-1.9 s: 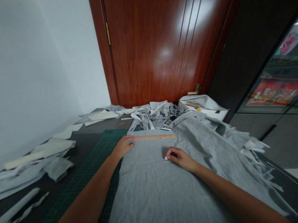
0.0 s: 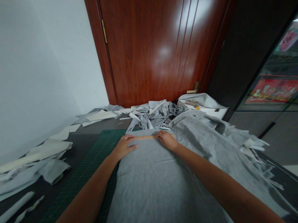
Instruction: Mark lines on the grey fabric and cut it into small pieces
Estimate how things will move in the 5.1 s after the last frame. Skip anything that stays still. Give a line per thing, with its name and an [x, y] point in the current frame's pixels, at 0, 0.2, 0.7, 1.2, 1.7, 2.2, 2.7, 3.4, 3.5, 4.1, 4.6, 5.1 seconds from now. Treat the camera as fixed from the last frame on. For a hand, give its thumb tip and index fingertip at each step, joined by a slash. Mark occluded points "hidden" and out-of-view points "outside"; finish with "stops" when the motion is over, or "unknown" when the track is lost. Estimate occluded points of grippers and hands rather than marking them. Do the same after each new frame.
wooden ruler: [149, 138] [149, 137] [149, 138] [150, 137] [150, 138] [151, 138] [151, 138] [148, 138] [147, 138] [147, 138] [145, 136] [147, 132]
small pink tailor's chalk: hidden hidden hidden hidden [148, 137] [133, 139] hidden hidden hidden [171, 142] [171, 139] [174, 131]
left hand: [137, 146]/[136, 139] [137, 146]/[136, 139] [136, 146]/[136, 139] [137, 145]/[136, 139] [128, 144]/[132, 136] [126, 143]/[132, 140] [126, 144]/[131, 141] [126, 144]/[131, 139] [126, 144]/[131, 139] [124, 143]/[127, 140] [127, 140]/[128, 136] [137, 135]/[140, 132]
right hand: [158, 137]/[157, 139] [161, 137]/[160, 139] [170, 136]/[168, 138] [180, 134]/[177, 135] [151, 138]/[146, 139] [135, 139]/[132, 141] [131, 140]/[128, 142] [162, 136]/[159, 138] [166, 137]/[164, 138] [171, 141]/[172, 143] [172, 139]/[172, 140] [174, 131]/[173, 131]

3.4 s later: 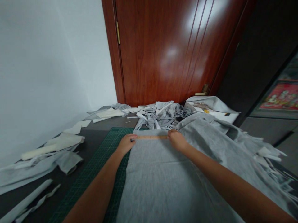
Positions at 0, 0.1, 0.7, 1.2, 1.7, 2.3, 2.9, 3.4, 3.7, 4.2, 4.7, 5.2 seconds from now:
wooden ruler: [155, 138] [154, 138] [154, 137] [152, 135] [154, 131] [154, 131] [147, 152] [153, 161] [169, 166] [170, 178] [169, 179] [159, 168]
small pink tailor's chalk: hidden hidden [179, 143] [179, 140] [181, 132] [179, 132] [180, 132] [184, 134] [205, 141] [200, 145] stops
left hand: [133, 141]/[139, 138] [133, 141]/[138, 138] [132, 141]/[134, 137] [135, 138]/[136, 135] [144, 133]/[147, 131] [139, 132]/[142, 133] [146, 162]/[142, 160] [147, 177]/[143, 173] [156, 175]/[154, 174] [150, 187]/[158, 182] [150, 187]/[157, 184] [143, 175]/[153, 170]
right hand: [169, 137]/[166, 138] [173, 138]/[171, 139] [179, 142]/[179, 144] [180, 140]/[179, 141] [181, 133]/[181, 132] [181, 133]/[179, 132] [180, 133]/[179, 133] [187, 135]/[184, 134] [209, 139]/[208, 140] [201, 144]/[200, 146] stops

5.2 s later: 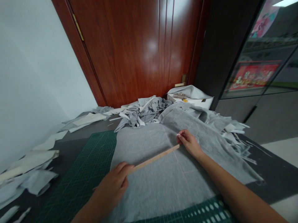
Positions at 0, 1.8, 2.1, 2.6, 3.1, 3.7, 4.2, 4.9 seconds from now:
wooden ruler: [140, 166] [158, 193] [150, 183] [150, 187] [149, 187] [147, 185] [146, 186] [142, 189]
left hand: [123, 177]/[134, 169] [145, 201]/[146, 204] [145, 182]/[151, 184] [144, 195]/[155, 187] [144, 193]/[155, 185] [142, 189]/[153, 184] [143, 192]/[152, 184] [119, 194]/[125, 185]

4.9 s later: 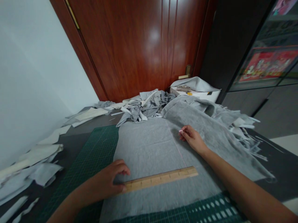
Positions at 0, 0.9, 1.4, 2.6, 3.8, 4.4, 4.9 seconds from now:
wooden ruler: [145, 183] [145, 184] [147, 184] [141, 167] [142, 175] [144, 182] [144, 182]
left hand: [122, 187]/[127, 179] [123, 191]/[128, 187] [125, 191]/[127, 189] [153, 172]/[159, 178] [143, 178]/[148, 174] [148, 184]/[153, 182] [148, 184]/[154, 183]

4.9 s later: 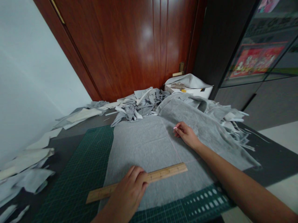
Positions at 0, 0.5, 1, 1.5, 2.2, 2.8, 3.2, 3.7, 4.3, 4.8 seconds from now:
left hand: [144, 182]/[150, 180] [144, 183]/[150, 181] [144, 182]/[150, 181] [143, 182]/[149, 180] [130, 170]/[131, 171] [130, 188]/[133, 185] [131, 187]/[133, 184] [122, 189]/[129, 182] [119, 188]/[125, 186] [155, 216]/[161, 182]

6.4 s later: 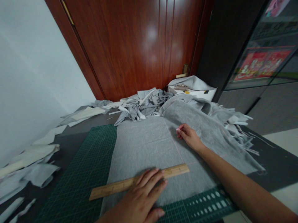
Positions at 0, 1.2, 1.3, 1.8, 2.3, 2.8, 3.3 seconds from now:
small pink tailor's chalk: [178, 129] [115, 181] [113, 182] [114, 182] [124, 179] [142, 174] [161, 167]
left hand: [159, 209]/[168, 184] [158, 201]/[151, 186] [158, 201]/[150, 187] [158, 201]/[150, 187] [157, 199]/[150, 190] [156, 197]/[149, 188] [156, 192]/[151, 179]
right hand: [177, 129]/[178, 131] [117, 179]/[114, 182] [114, 181]/[113, 183] [115, 182]/[113, 183] [125, 178]/[124, 180] [144, 172]/[141, 176] [162, 166]/[160, 172]

